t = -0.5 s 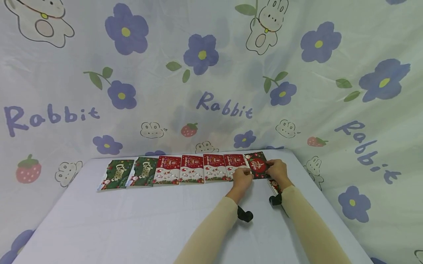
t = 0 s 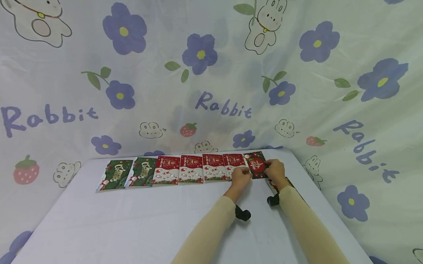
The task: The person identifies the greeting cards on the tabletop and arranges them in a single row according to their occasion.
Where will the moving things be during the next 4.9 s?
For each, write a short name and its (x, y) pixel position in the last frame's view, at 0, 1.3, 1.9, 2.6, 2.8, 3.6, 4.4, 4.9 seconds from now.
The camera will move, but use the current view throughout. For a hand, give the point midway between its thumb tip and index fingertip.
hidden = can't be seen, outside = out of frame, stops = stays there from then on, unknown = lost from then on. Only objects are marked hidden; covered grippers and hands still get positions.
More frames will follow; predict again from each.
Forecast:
dark green and red Christmas card: (278, 191) (278, 191) (278, 191) (290, 196) (289, 196) (290, 196) (293, 197) (292, 200)
left hand: (245, 173) (251, 181) (259, 187) (265, 187) (265, 187) (266, 187) (269, 190) (267, 191)
right hand: (260, 168) (260, 167) (269, 171) (283, 177) (284, 179) (283, 181) stops

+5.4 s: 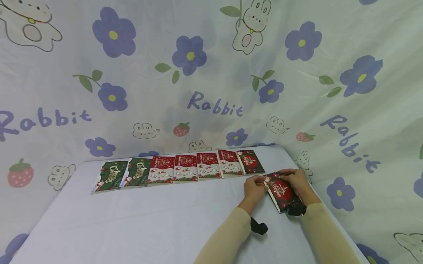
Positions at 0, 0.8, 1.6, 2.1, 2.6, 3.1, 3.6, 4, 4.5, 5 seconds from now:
dark green and red Christmas card: (282, 191) (277, 184) (275, 181) (273, 180) (273, 179) (272, 176) (271, 166) (272, 159) stops
left hand: (261, 185) (265, 189) (262, 187) (261, 186) (260, 186) (259, 184) (257, 175) (261, 170) (264, 168) (264, 168)
right hand: (274, 175) (273, 170) (273, 176) (276, 182) (278, 184) (278, 180) (276, 171) (277, 165) stops

